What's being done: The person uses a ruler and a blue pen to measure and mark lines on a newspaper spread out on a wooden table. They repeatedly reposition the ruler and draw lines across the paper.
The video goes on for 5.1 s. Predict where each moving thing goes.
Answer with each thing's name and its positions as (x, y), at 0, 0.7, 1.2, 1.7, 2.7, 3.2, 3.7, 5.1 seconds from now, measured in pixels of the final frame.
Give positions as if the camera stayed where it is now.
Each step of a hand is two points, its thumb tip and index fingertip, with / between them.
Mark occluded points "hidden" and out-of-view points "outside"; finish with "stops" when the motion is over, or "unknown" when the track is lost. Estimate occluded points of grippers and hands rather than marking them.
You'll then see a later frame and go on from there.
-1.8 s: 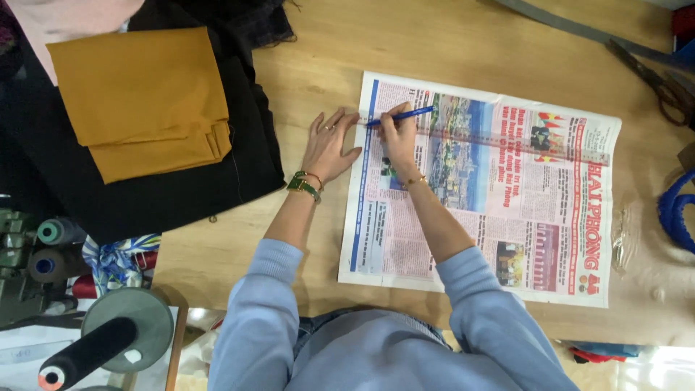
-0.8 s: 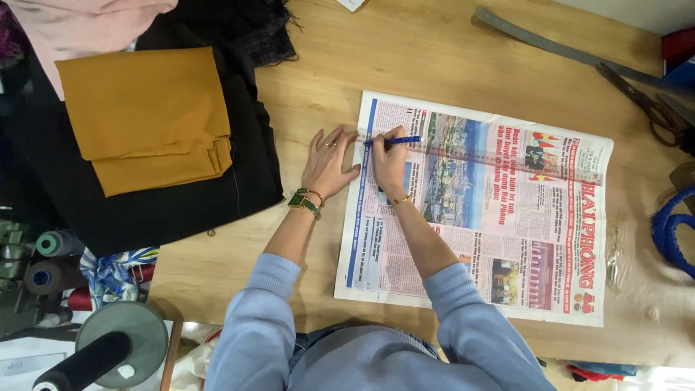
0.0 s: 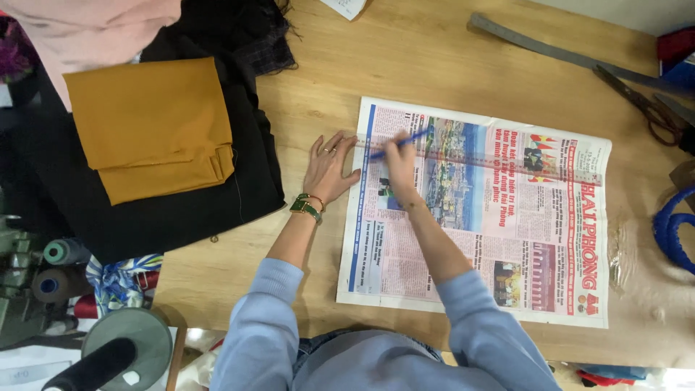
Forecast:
blue pen: (400, 144) (528, 372) (578, 368) outside (589, 376) stops
clear plastic ruler: (478, 161) (478, 167) (628, 215) outside (569, 276) (569, 269) stops
left hand: (360, 171)/(356, 141) (397, 160)/(386, 141) (522, 285)/(508, 299) (544, 274)/(550, 238) (565, 237)/(575, 202) (575, 238)/(580, 201) (582, 238)/(576, 204) (576, 241)/(573, 204)
right hand: (383, 141)/(386, 146) (528, 351)/(522, 338) (578, 349)/(581, 321) outside (564, 358)/(579, 349) (567, 359)/(579, 349) (560, 360)/(579, 346) (558, 363)/(576, 349)

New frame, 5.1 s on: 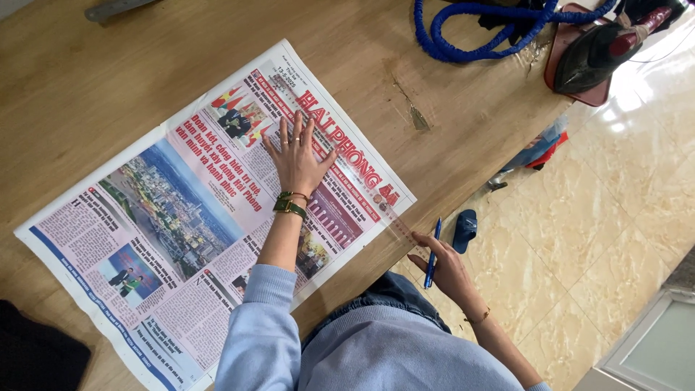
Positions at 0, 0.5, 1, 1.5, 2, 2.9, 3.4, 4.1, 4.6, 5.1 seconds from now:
blue pen: (433, 253) (450, 248) (413, 238) (413, 242) (412, 241) (414, 241) (414, 241) (432, 221) (408, 193) (326, 89)
clear plastic ruler: (356, 176) (356, 181) (359, 177) (363, 177) (361, 182) (361, 182) (362, 183) (359, 181) (372, 198) (361, 185)
left hand: (339, 150)/(312, 120) (350, 176)/(311, 120) (349, 176)/(310, 120) (347, 177)/(311, 121) (346, 178)/(310, 122) (347, 178)/(311, 122) (346, 178)/(310, 122) (346, 177)/(310, 119) (346, 179)/(311, 121) (344, 163)/(312, 120)
right hand: (407, 260)/(412, 237) (434, 234)/(428, 220) (390, 238)/(392, 229) (391, 240)/(391, 229) (390, 243)/(391, 230) (391, 242)/(391, 228) (393, 241)/(392, 227) (414, 214)/(414, 215) (387, 194)/(389, 194) (308, 96)/(314, 95)

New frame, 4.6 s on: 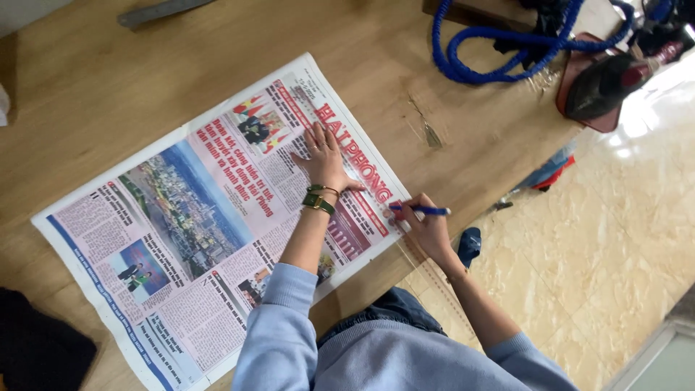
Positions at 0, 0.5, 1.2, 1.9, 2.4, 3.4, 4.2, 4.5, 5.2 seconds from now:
blue pen: (419, 209) (345, 102) (431, 274) (395, 294) (324, 303) (336, 318) (328, 327) (331, 326) (333, 322)
clear plastic ruler: (382, 211) (373, 197) (371, 188) (326, 186) (266, 217) (264, 214) (258, 209) (260, 210) (264, 215)
newspaper: (235, 222) (235, 222) (235, 222) (229, 224) (225, 232) (215, 222) stops
left hand: (358, 190)/(327, 132) (357, 174)/(328, 131) (370, 167)/(317, 115) (289, 248)/(260, 220) (273, 253)/(248, 228) (266, 214)/(248, 185) stops
right hand: (399, 208)/(400, 208) (326, 107)/(332, 107) (418, 281)/(433, 254) (378, 289)/(391, 263) (320, 305)/(328, 283) (333, 314)/(342, 291) (326, 323)/(334, 298) (331, 321)/(337, 296) (331, 321)/(340, 296)

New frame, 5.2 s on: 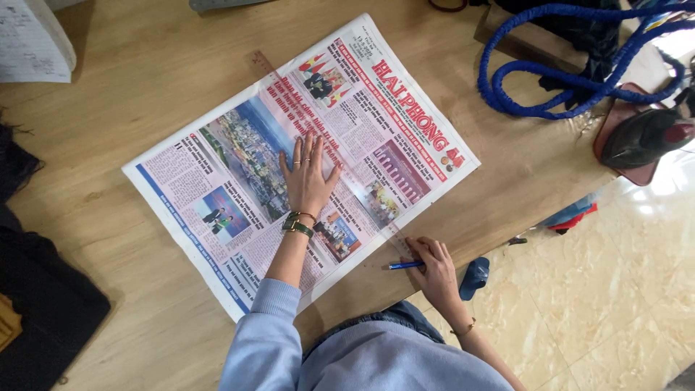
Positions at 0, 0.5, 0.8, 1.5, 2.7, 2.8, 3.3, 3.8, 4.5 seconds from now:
blue pen: (405, 265) (407, 267) (406, 265) (407, 263) (431, 229) (429, 228) (358, 138) (378, 158) (415, 246)
left hand: (340, 166)/(321, 137) (340, 167)/(321, 140) (348, 172)/(322, 138) (356, 186)/(322, 135) (353, 188)/(320, 137) (353, 188)/(320, 138) (354, 187)/(320, 138) (357, 187)/(321, 136) (291, 235)/(264, 211)
right hand: (403, 263)/(410, 241) (405, 263)/(411, 241) (404, 263)/(410, 240) (403, 260)/(410, 238) (413, 226)/(413, 221) (411, 225)/(411, 220) (336, 142)/(338, 138) (354, 170)/(359, 166) (405, 253)/(417, 242)

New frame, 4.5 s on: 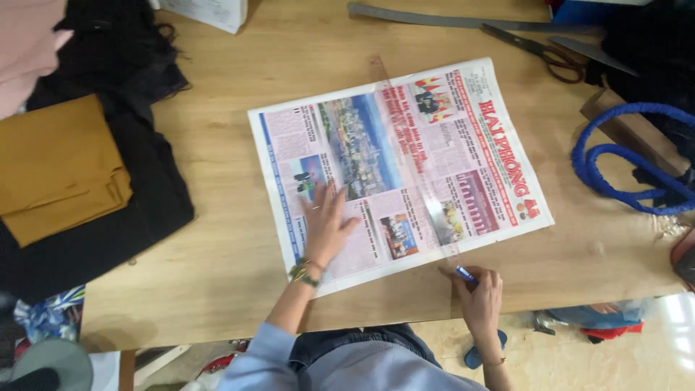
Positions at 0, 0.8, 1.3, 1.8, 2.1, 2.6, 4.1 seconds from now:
blue pen: (465, 275) (396, 284) (380, 277) (379, 285) (378, 292) stops
clear plastic ruler: (418, 174) (362, 181) (353, 175) (352, 172) (350, 170) stops
newspaper: (400, 174) (389, 177) (384, 162) stops
left hand: (360, 218)/(346, 189) (298, 248)/(283, 217) (318, 208)/(312, 191) (356, 179)/(347, 145) stops
right hand: (454, 278)/(468, 272) (393, 281)/(405, 257) (379, 274)/(392, 251) (379, 278)/(395, 261) (380, 279)/(393, 265) stops

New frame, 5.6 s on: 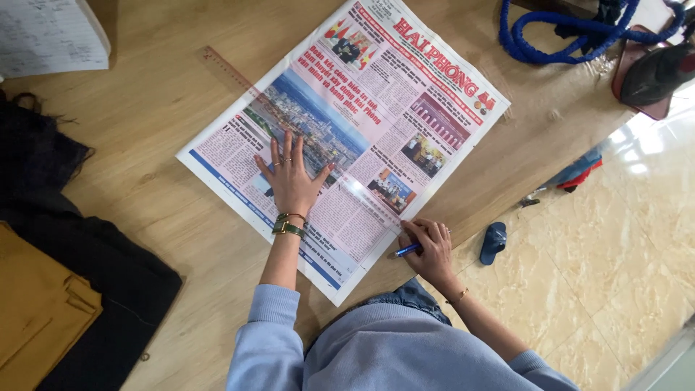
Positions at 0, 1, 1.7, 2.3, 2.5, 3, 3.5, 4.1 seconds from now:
blue pen: (407, 250) (436, 220) (338, 129) (405, 186) (438, 179) (377, 165) (335, 128) (445, 163)
left hand: (330, 166)/(300, 137) (346, 181)/(300, 139) (348, 179)/(304, 139) (347, 178)/(306, 136) (346, 178)/(305, 137) (348, 181)/(304, 139) (350, 182)/(306, 138) (350, 180)/(324, 154)
right hand: (399, 238)/(404, 224) (429, 214)/(418, 213) (311, 129)/(312, 132) (390, 197)/(397, 207) (429, 175)/(420, 176) (363, 171)/(364, 166) (319, 141)/(324, 140) (447, 153)/(452, 128)

